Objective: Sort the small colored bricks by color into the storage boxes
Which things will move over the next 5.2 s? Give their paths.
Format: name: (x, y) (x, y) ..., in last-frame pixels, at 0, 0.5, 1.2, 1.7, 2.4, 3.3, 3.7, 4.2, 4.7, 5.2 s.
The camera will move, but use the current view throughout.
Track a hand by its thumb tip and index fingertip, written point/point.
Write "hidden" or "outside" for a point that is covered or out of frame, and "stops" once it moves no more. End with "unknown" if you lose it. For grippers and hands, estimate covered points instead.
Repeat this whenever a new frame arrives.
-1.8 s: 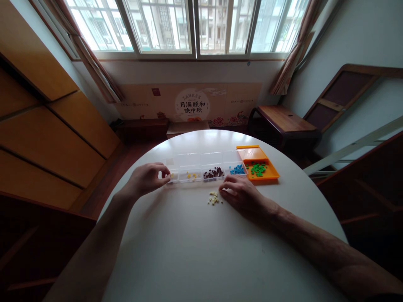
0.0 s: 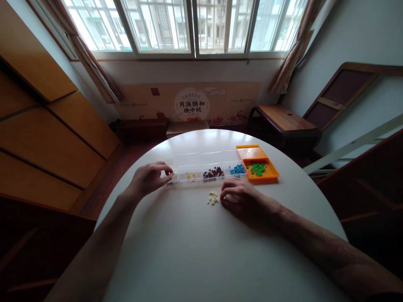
small pale yellow brick: (221, 199) (221, 192) (219, 193) (218, 195) (175, 170) hidden hidden hidden hidden hidden
small pale yellow brick: hidden hidden hidden hidden hidden (218, 194) (218, 194) (217, 194) (204, 185) (172, 174)
left hand: (172, 174)/(170, 176) (177, 173)/(176, 175) (218, 198)/(218, 198) (217, 199)/(218, 198) (174, 169)/(174, 172) (185, 175)/(183, 178) (217, 198)/(217, 195) (216, 196)/(214, 197) (202, 184)/(201, 187) (172, 174)/(169, 176)
right hand: (224, 200)/(223, 203) (223, 193)/(223, 195) (222, 195)/(220, 194) (221, 196)/(220, 196) (220, 202)/(218, 200) (220, 196)/(221, 197) (221, 195)/(221, 195) (220, 196)/(221, 196) (220, 196)/(217, 194) (219, 196)/(217, 197)

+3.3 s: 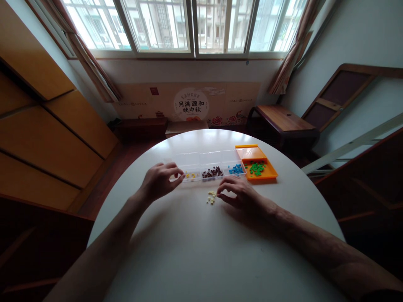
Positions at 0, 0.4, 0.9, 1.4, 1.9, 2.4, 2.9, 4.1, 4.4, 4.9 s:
small pale yellow brick: (217, 194) (217, 194) (216, 194) (203, 185) (171, 173) hidden hidden hidden hidden hidden
small pale yellow brick: hidden hidden hidden hidden hidden (216, 193) (217, 193) (170, 175) hidden hidden
left hand: (184, 174)/(182, 177) (216, 198)/(216, 194) (215, 195)/(213, 196) (201, 183)/(200, 187) (171, 173)/(168, 175) (178, 175)/(174, 179) (212, 197)/(211, 194) (167, 173)/(166, 176) (167, 175)/(166, 177) (201, 190)/(199, 187)
right hand: (219, 195)/(220, 196) (220, 195)/(220, 194) (219, 196)/(220, 196) (219, 196)/(216, 194) (218, 195)/(216, 196) (219, 193)/(218, 195) (218, 193)/(219, 193) (217, 204)/(211, 202) (217, 203)/(215, 203) (218, 196)/(219, 196)

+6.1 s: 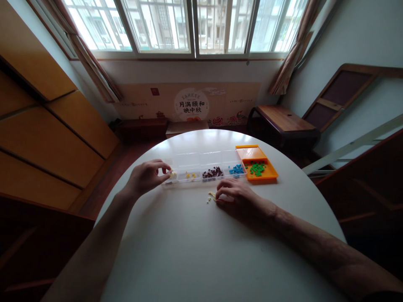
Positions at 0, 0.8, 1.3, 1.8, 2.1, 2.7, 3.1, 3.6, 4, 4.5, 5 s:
small pale yellow brick: hidden (215, 199) (216, 196) (212, 197) (191, 178) (170, 175) hidden hidden hidden hidden hidden
small pale yellow brick: hidden hidden hidden hidden hidden hidden (214, 198) (216, 193) (216, 195) (215, 196) (181, 172)
left hand: (170, 172)/(169, 173) (178, 175)/(179, 176) (211, 200)/(211, 198) (210, 197)/(211, 199) (188, 178)/(189, 181) (170, 175)/(168, 176) (174, 171)/(172, 173) (210, 197)/(211, 195) (212, 198)/(216, 196) (214, 198)/(215, 199) (181, 171)/(181, 172)

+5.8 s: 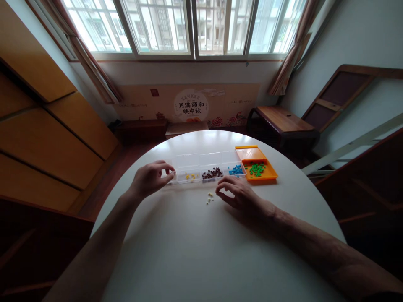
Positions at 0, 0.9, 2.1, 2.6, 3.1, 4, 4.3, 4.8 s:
small pale yellow brick: (216, 192) (216, 197) (169, 173) hidden hidden hidden hidden hidden
small pale yellow brick: hidden hidden (214, 198) (216, 194) (217, 197) (181, 174) (171, 175) hidden
left hand: (176, 174)/(174, 175) (215, 200)/(216, 200) (169, 174)/(167, 176) (203, 193)/(202, 192) (216, 198)/(214, 199) (180, 175)/(180, 176) (171, 175)/(170, 176) (172, 174)/(171, 176)

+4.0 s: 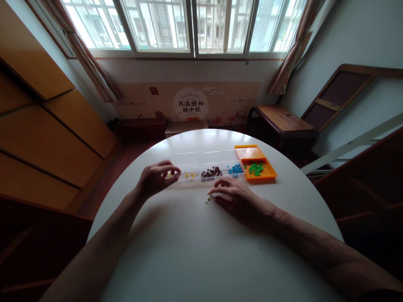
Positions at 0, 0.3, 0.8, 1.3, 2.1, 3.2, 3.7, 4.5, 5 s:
small pale yellow brick: (180, 173) (170, 174) hidden hidden hidden hidden hidden hidden hidden
small pale yellow brick: hidden hidden (213, 196) (212, 196) (213, 195) (172, 171) hidden hidden hidden
left hand: (179, 173)/(179, 175) (170, 173)/(169, 175) (171, 173)/(170, 174) (203, 197)/(204, 199) (212, 198)/(211, 197) (170, 170)/(169, 172) (171, 172)/(169, 173) (211, 195)/(210, 195) (210, 193)/(209, 196)

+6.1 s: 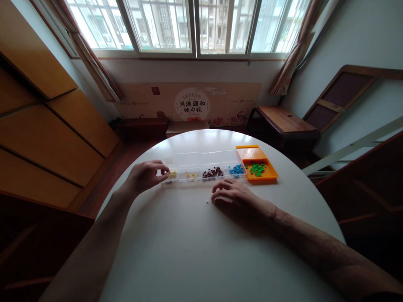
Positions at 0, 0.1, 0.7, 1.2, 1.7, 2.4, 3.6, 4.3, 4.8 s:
small pale yellow brick: (212, 200) (212, 199) (214, 195) (214, 198) (198, 186) (167, 173) hidden hidden hidden
small pale yellow brick: (207, 202) (207, 202) (207, 202) (207, 202) (207, 202) (206, 203) (214, 196) (172, 171) hidden
left hand: (167, 173)/(166, 175) (168, 173)/(167, 175) (203, 194)/(201, 194) (211, 196)/(210, 198) (196, 185)/(196, 188) (165, 172)/(165, 173) (212, 196)/(211, 197) (172, 170)/(172, 172) (168, 174)/(168, 173)

